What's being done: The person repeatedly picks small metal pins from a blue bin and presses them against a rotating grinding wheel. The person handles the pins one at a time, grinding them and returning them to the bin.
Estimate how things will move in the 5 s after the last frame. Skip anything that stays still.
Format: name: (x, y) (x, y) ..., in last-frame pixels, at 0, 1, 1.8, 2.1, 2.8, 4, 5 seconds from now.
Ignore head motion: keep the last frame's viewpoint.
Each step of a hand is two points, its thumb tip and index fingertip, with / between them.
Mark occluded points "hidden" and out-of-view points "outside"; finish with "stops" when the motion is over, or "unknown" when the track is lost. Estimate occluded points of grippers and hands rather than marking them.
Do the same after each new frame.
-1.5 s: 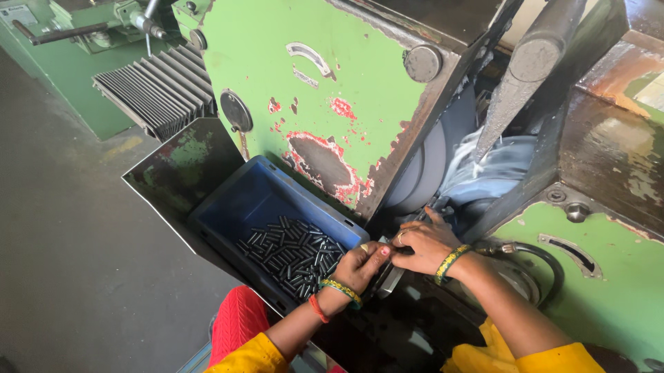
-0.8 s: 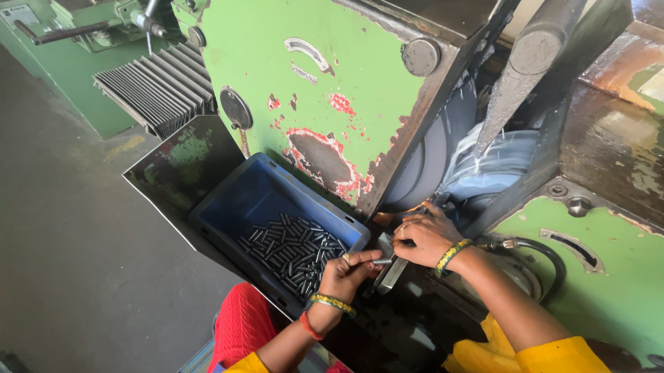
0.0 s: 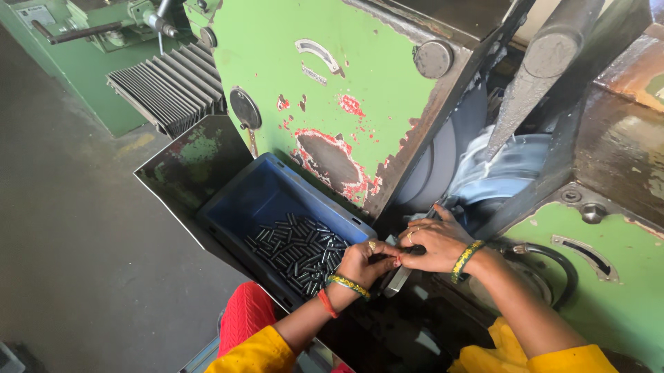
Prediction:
left hand: (398, 264)/(398, 253) (337, 273)/(352, 252) (337, 268)/(343, 252) (335, 263)/(341, 248) (338, 249)/(336, 247) (348, 244)/(352, 237) (388, 257)/(398, 248)

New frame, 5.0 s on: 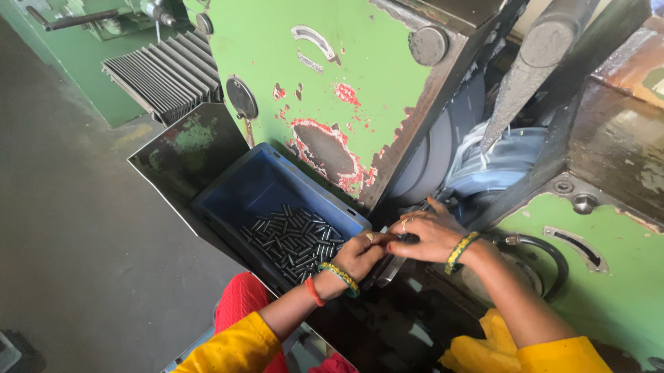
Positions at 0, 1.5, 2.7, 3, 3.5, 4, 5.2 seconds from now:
handful of small metal pins: hidden (365, 253) (357, 249) (363, 247) (368, 254) (375, 252) (388, 234)
left hand: (383, 247)/(394, 238) (388, 258)/(386, 250) (357, 246)/(363, 229) (362, 241)/(373, 236) (386, 262)/(379, 250) (380, 264)/(394, 239) (382, 239)/(393, 244)
right hand: (396, 250)/(398, 238) (403, 238)/(406, 236) (398, 245)/(400, 240) (402, 242)/(403, 237) (403, 238)/(405, 238) (395, 250)/(401, 238) (392, 258)/(396, 233)

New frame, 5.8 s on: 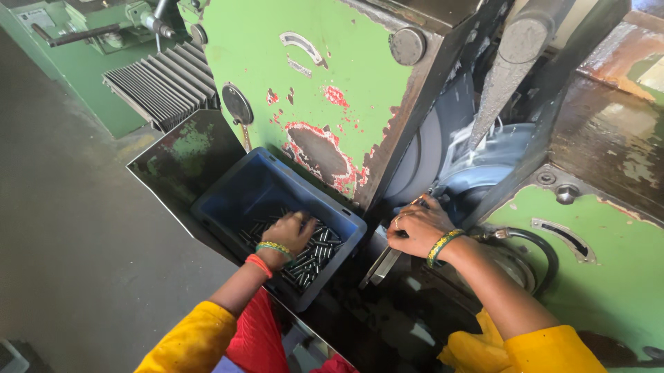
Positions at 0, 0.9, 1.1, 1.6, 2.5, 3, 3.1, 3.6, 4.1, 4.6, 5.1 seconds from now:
handful of small metal pins: hidden hidden hidden hidden hidden hidden hidden (297, 226) (373, 249) (368, 234) (354, 238)
left hand: (313, 223)/(305, 219) (321, 273)/(324, 248) (321, 273)/(322, 251) (306, 273)/(322, 249) (300, 269)/(302, 263) (309, 262)/(312, 255) (313, 261)/(318, 255) (298, 217)/(302, 212) (374, 251)/(381, 248) (391, 237)/(387, 234) (352, 225)/(364, 221)
right hand: (391, 243)/(394, 239) (392, 242)/(396, 240) (390, 242)/(393, 238) (391, 242)/(394, 238) (390, 241)/(393, 240) (392, 242)/(397, 241) (391, 241)/(394, 239) (392, 238)/(394, 237) (394, 236)/(398, 237) (384, 252)/(386, 228) (390, 242)/(395, 235)

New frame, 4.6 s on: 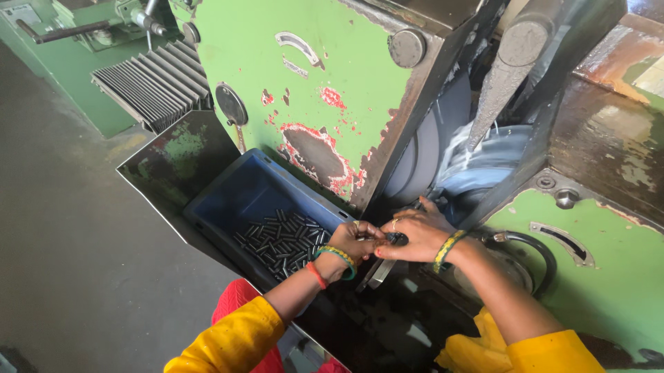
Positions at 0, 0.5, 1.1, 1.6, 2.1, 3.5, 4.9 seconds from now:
handful of small metal pins: (365, 237) (350, 241) (337, 243) (365, 252) (371, 241) (372, 246) (366, 254)
left hand: (388, 240)/(384, 236) (348, 228)/(360, 224) (333, 236)/(342, 227) (370, 254)/(370, 251) (373, 243)/(381, 242) (369, 242)/(377, 252) (374, 259)/(373, 250)
right hand: (381, 255)/(383, 231) (387, 245)/(392, 238) (390, 240)/(394, 237) (391, 239)/(395, 233) (383, 251)/(381, 234) (380, 254)/(381, 234) (390, 239)/(394, 237)

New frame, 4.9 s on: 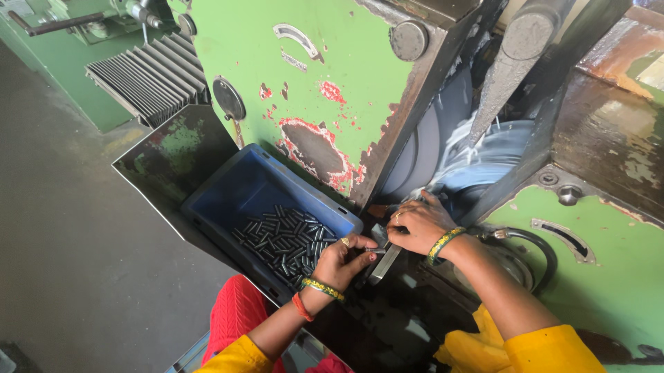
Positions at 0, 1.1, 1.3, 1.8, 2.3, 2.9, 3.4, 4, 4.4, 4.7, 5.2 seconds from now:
handful of small metal pins: (366, 251) (372, 244) (363, 247) (354, 242) (367, 247) (375, 234) hidden hidden hidden hidden hidden
left hand: (374, 256)/(374, 247) (366, 249)/(380, 238) (364, 252)/(380, 240) (356, 249)/(364, 231) (374, 251)/(376, 242) (372, 248)/(377, 223) (384, 251)/(381, 219) (322, 224)/(317, 210) (300, 267)/(292, 223) (288, 260)/(297, 227) (292, 275)/(302, 250)
right hand: (391, 235)/(395, 234) (383, 252)/(390, 234) (385, 250)/(392, 236) (391, 240)/(393, 237) (393, 236)/(396, 235) (390, 235)/(391, 231) (388, 246)/(392, 232) (391, 238)/(394, 236) stops

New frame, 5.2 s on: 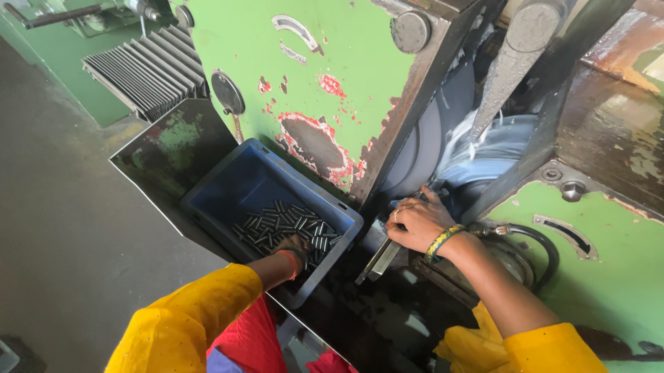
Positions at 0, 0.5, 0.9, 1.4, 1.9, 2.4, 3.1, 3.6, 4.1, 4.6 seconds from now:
handful of small metal pins: hidden hidden hidden (302, 229) (369, 236) (354, 248) (363, 239) (346, 242) (348, 238) (361, 250)
left hand: (293, 271)/(303, 246) (292, 271)/(307, 256) (311, 259)/(303, 251) (300, 210)/(306, 220) (386, 238)/(380, 240) (374, 257)/(378, 248) (369, 249)/(378, 225) (353, 240)/(355, 226) (353, 240)/(361, 227) (380, 254)/(377, 247)

